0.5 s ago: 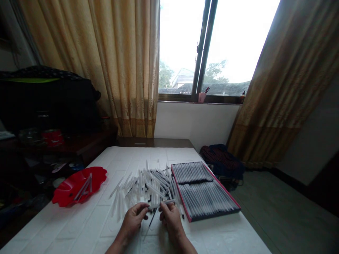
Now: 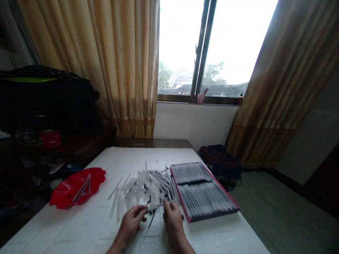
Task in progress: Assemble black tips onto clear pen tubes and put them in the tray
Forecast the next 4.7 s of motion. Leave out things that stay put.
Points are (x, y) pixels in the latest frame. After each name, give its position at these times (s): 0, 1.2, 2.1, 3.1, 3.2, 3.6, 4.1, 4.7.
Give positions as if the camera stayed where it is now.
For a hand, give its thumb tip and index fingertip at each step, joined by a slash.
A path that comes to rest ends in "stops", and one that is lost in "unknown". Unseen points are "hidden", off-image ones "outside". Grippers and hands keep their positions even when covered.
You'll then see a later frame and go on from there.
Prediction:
clear pen tube: (158, 206) (159, 206) (160, 206) (162, 203) (163, 202) (165, 202) (165, 206) (152, 209)
left hand: (148, 209)/(147, 208) (148, 210)/(148, 208) (148, 211)/(148, 210) (151, 209)/(149, 207) (150, 206)/(149, 206) (150, 205)/(151, 206) (144, 190)/(148, 192) (145, 198)/(146, 198)
right hand: (164, 198)/(166, 209) (166, 203)/(166, 204) (165, 204)/(164, 208) (167, 200)/(166, 204) (168, 200)/(167, 204) (169, 199)/(168, 203) (170, 200)/(167, 203) (155, 213)/(154, 217)

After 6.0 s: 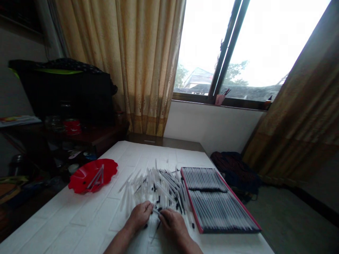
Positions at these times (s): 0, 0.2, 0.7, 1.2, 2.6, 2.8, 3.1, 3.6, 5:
clear pen tube: (157, 212) (157, 212) (155, 213) (177, 198) hidden hidden hidden hidden hidden
thin black ink refill: (157, 229) (157, 229) (157, 229) (157, 229) (157, 229) (161, 217) (170, 212) (183, 203) (174, 210)
left hand: (153, 204)/(152, 214) (152, 204)/(152, 213) (152, 203)/(150, 212) (152, 199)/(152, 209) (150, 217)/(149, 211) unknown
right hand: (162, 216)/(159, 219) (160, 216)/(159, 221) (159, 214)/(157, 220) (184, 206)/(180, 201) (193, 211)/(187, 207) (160, 226)/(155, 227) (158, 226)/(155, 229) (187, 215)/(182, 210) (188, 212)/(185, 210)

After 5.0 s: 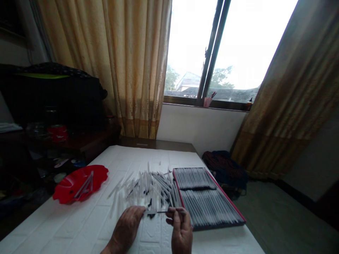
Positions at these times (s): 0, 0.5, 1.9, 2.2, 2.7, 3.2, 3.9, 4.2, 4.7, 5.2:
clear pen tube: (147, 212) (143, 212) (140, 210) (151, 208) (152, 210) stops
left hand: (141, 216)/(145, 210) (134, 215)/(140, 210) (133, 215)/(136, 210) (146, 210)/(149, 207) (148, 213)/(151, 209) stops
right hand: (178, 212)/(175, 210) (172, 209)/(171, 207) (153, 212)/(153, 210) (162, 211)/(161, 207) (163, 211)/(162, 207) (162, 208)/(161, 207) (163, 208)/(160, 205) (163, 207)/(162, 217) (164, 206)/(162, 215) (164, 208)/(162, 210)

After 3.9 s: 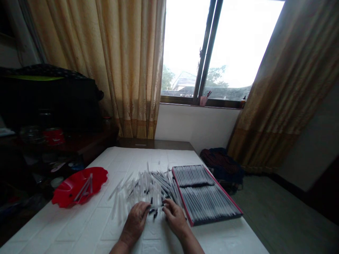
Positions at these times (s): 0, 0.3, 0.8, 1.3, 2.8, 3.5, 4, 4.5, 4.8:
clear pen tube: (154, 207) (154, 208) (154, 208) (155, 208) (156, 209) (162, 201) (161, 203) (160, 203) (159, 206)
left hand: (149, 210)/(151, 206) (149, 211)/(152, 208) (150, 212)/(152, 207) (149, 212)/(151, 208) (149, 201)/(150, 199) (147, 199)/(150, 196) (146, 205)/(149, 202) (147, 206)/(150, 203) (150, 207)/(152, 205)
right hand: (164, 206)/(161, 203) (164, 205)/(163, 215) (165, 204)/(164, 213) (165, 206)/(163, 208) (165, 206)/(163, 208) (173, 201)/(172, 201) (172, 202)/(171, 203) (171, 202)/(170, 204) (169, 203)/(167, 204)

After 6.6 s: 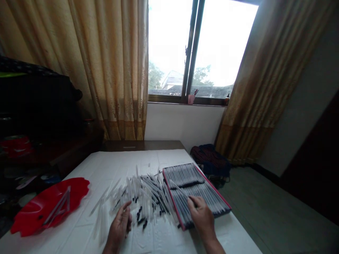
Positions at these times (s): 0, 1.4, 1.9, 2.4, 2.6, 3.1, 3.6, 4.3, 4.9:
right hand: (188, 200)/(185, 199) (194, 199)/(192, 197) (193, 198)/(191, 198) (193, 199)/(191, 198) (193, 199)/(191, 196) (172, 203)/(170, 204) (166, 204)/(163, 204) (171, 205)/(166, 198) (177, 198)/(170, 197)

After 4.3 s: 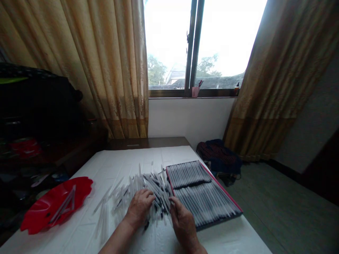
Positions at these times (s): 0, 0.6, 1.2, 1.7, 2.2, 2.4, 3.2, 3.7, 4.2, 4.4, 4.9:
clear pen tube: (150, 197) (144, 199) (136, 210) (132, 209) (132, 214) (133, 212) (135, 218) stops
thin black ink refill: (168, 198) (168, 199) (148, 207) hidden hidden hidden hidden hidden hidden hidden hidden
left hand: (151, 201)/(156, 199) (142, 203)/(146, 199) (132, 214)/(135, 208) (127, 218)/(129, 209) (126, 226)/(128, 215) (126, 225)/(128, 215) (128, 229)/(131, 219) (129, 228)/(132, 220) (130, 228)/(133, 220) stops
right hand: (173, 206)/(168, 198) (179, 201)/(172, 198) (160, 201)/(154, 203) (147, 213)/(140, 207) (141, 214)/(140, 215) (144, 214)/(142, 214) (144, 209)/(145, 213) (140, 213)/(142, 215) (143, 216)/(141, 214) (144, 216)/(141, 214) (144, 216)/(142, 219)

